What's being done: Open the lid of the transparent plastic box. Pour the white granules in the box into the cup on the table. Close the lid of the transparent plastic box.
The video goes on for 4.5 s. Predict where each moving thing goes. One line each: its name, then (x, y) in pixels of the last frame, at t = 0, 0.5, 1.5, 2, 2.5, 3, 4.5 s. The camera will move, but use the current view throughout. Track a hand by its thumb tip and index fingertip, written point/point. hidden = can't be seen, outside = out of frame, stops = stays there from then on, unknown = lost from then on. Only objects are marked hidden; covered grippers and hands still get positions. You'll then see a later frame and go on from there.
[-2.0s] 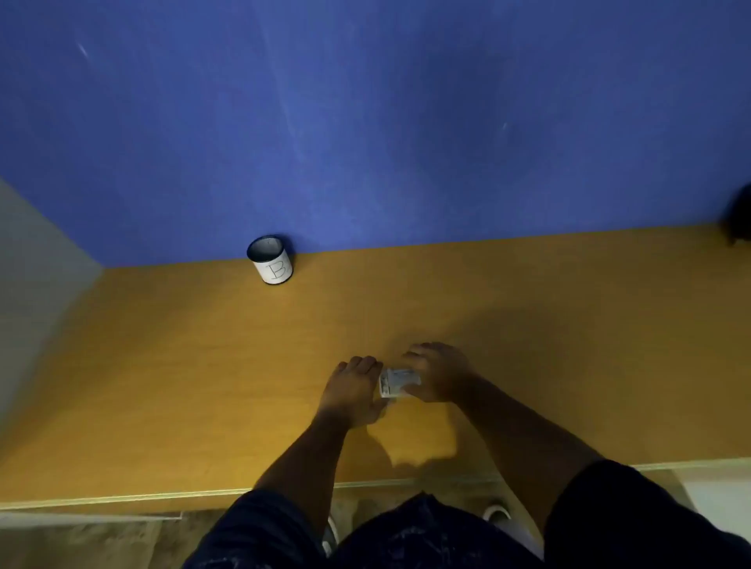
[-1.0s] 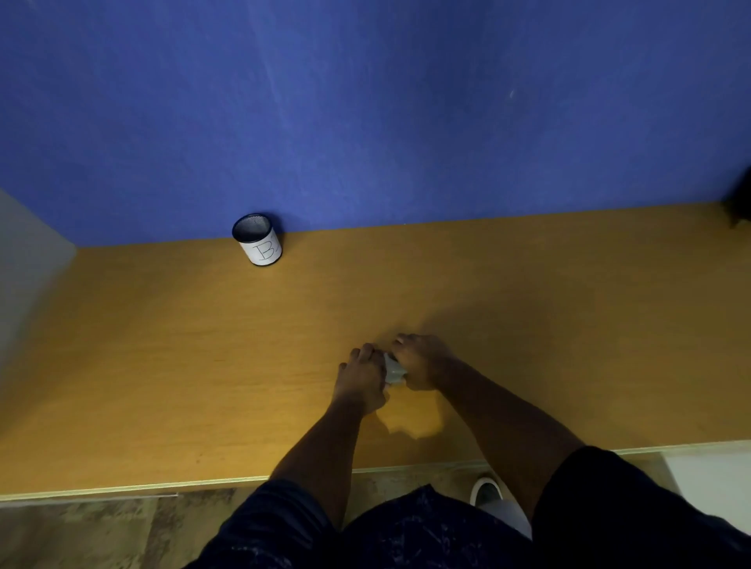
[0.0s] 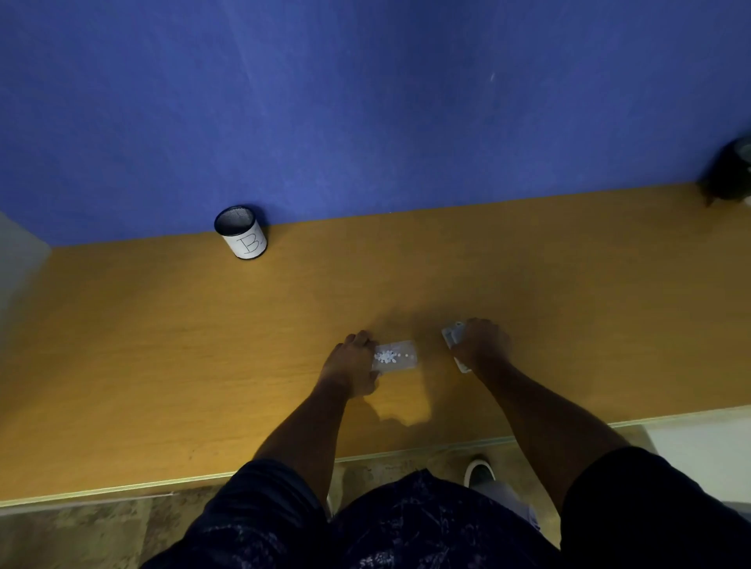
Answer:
transparent plastic box: (394, 357) (394, 353) (308, 241) (253, 205) (229, 220) (229, 204) (354, 317)
left hand: (377, 376)/(375, 344) (382, 373)/(376, 338) (290, 255)/(266, 228) (253, 256)/(220, 224) (251, 259)/(220, 229) (251, 254)/(216, 224) (354, 340)/(340, 311)
right hand: (450, 329)/(467, 335) (425, 323)/(443, 317) (322, 246)/(327, 246) (265, 201)/(267, 205) (233, 205)/(239, 207) (244, 195)/(254, 204) (439, 339)/(465, 328)

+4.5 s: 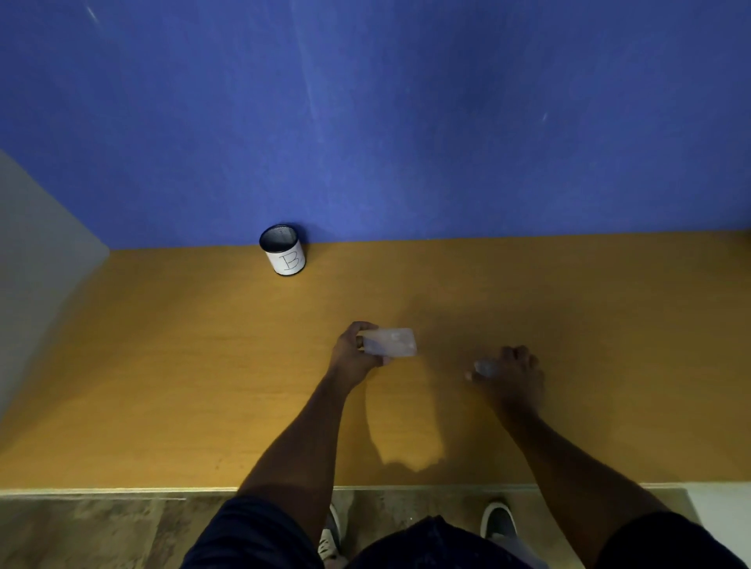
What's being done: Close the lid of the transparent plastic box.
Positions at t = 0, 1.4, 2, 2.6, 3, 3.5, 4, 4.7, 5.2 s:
transparent plastic box: (388, 343) (390, 361) (392, 356) (394, 355) (396, 347) (405, 347) (402, 354) (392, 333) (397, 326)
grey plastic box lid: (486, 370) (400, 350) (403, 336) (399, 340) (399, 334) (405, 332) (402, 340) (399, 327) (403, 337)
left hand: (388, 366)/(375, 335) (402, 377)/(391, 344) (395, 374)/(389, 339) (397, 366)/(391, 335) (392, 357)/(390, 325) (389, 353)/(395, 319) (380, 336)/(390, 335) (380, 323)/(385, 321) (392, 329)/(393, 323)
right hand: (474, 373)/(501, 364) (407, 373)/(401, 342) (407, 356)/(407, 326) (405, 361)/(396, 330) (423, 341)/(411, 314) (429, 323)/(427, 327) (428, 336)/(427, 335) (422, 337)/(419, 336) (418, 319)/(411, 311)

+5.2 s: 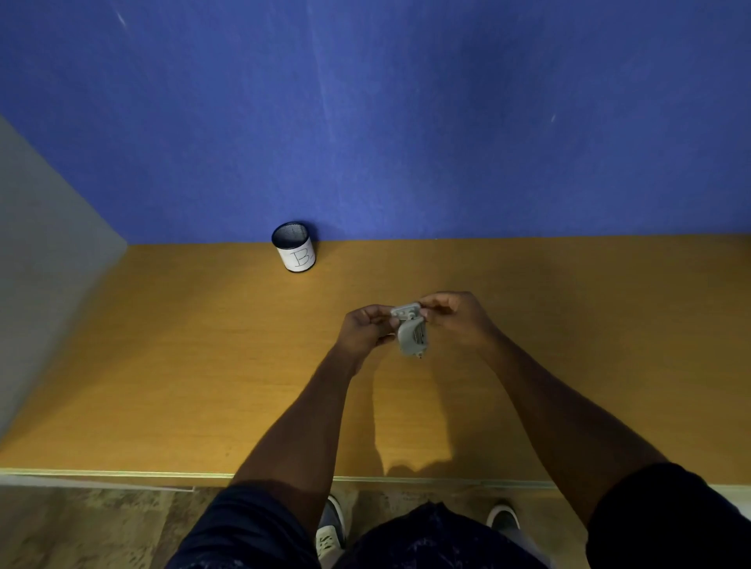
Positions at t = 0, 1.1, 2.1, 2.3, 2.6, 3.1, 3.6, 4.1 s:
transparent plastic box: (405, 320) (411, 329) (396, 318) (398, 317) (404, 323) (408, 325) (411, 344) (416, 368)
grey plastic box lid: (411, 331) (412, 344) (401, 305) (404, 305) (404, 318) (408, 319) (412, 331) (415, 356)
left hand: (399, 323)/(401, 317) (395, 339)/(408, 328) (396, 320)/(400, 308) (393, 324)/(394, 307) (384, 321)/(395, 307) (388, 326)/(396, 312) (392, 335)/(392, 337) (395, 366)/(395, 369)
right hand: (425, 314)/(419, 306) (417, 321)/(416, 317) (416, 325)/(415, 316) (423, 328)/(421, 313) (425, 336)/(421, 317) (433, 310)/(432, 313) (434, 345)/(431, 336) (438, 369)/(441, 364)

